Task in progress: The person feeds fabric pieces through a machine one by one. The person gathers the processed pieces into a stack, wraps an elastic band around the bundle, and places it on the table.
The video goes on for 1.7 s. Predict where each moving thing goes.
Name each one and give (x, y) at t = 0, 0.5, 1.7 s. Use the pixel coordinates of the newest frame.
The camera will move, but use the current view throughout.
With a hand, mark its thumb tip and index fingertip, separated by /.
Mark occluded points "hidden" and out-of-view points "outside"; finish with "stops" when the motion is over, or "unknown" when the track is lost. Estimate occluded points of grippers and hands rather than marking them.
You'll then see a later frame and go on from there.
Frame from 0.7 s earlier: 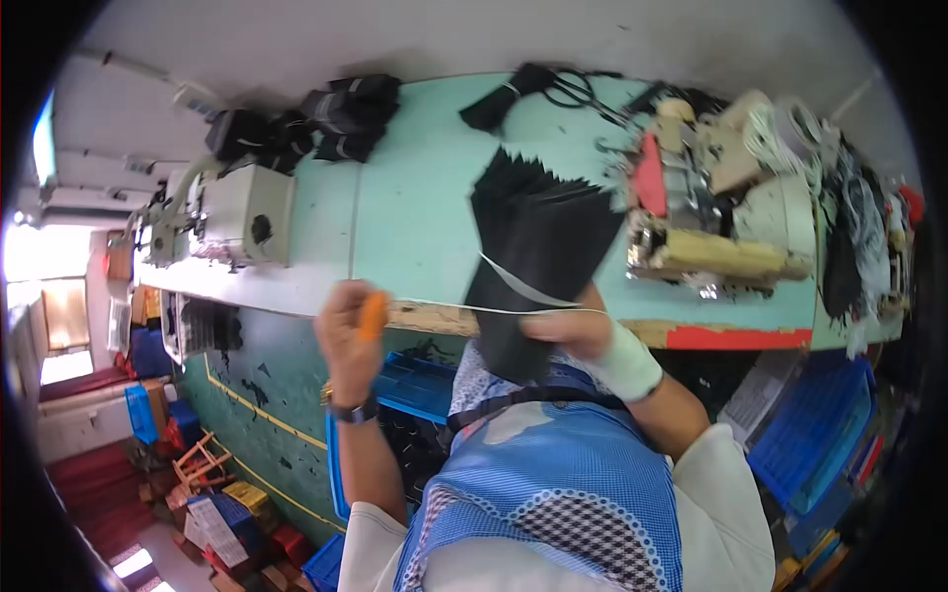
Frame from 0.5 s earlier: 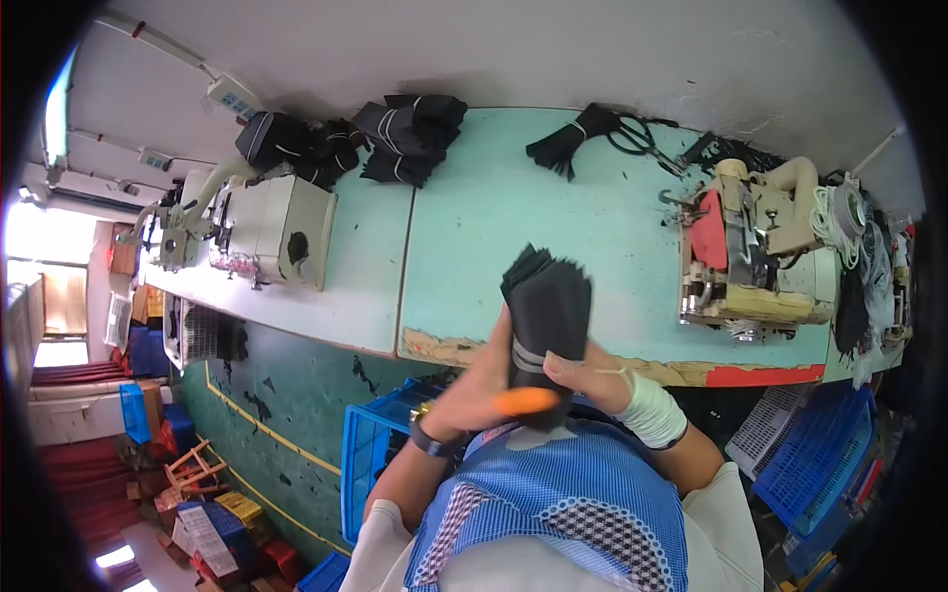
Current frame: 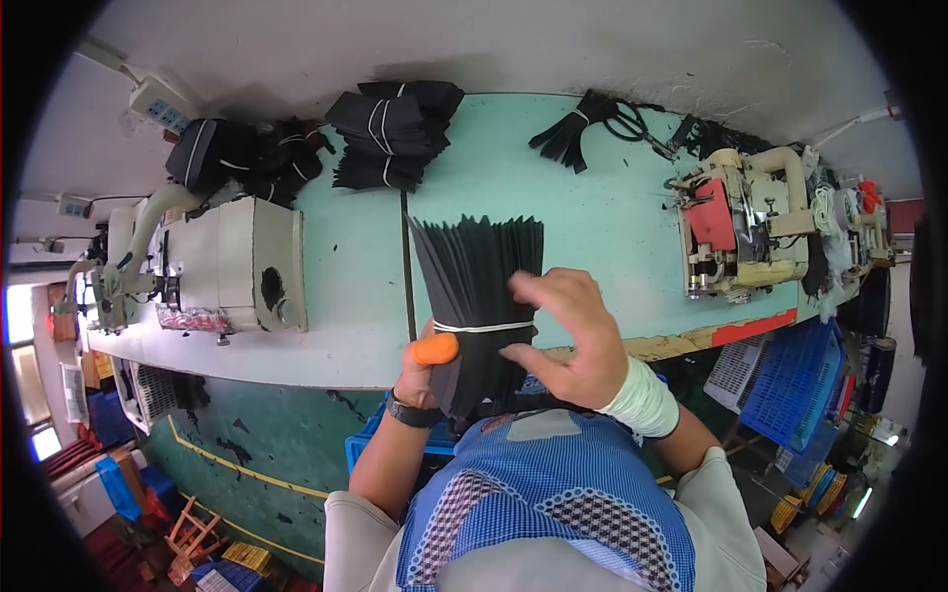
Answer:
bundle of black fabric pieces: (478, 308) (546, 411) (377, 441)
white elastic band: (483, 327) (499, 422) (378, 441)
left hand: (448, 334)/(493, 296) (509, 479)/(543, 333) (380, 448)/(380, 438)
right hand: (518, 344)/(518, 303) (529, 296)/(558, 291) (407, 336)/(408, 313)

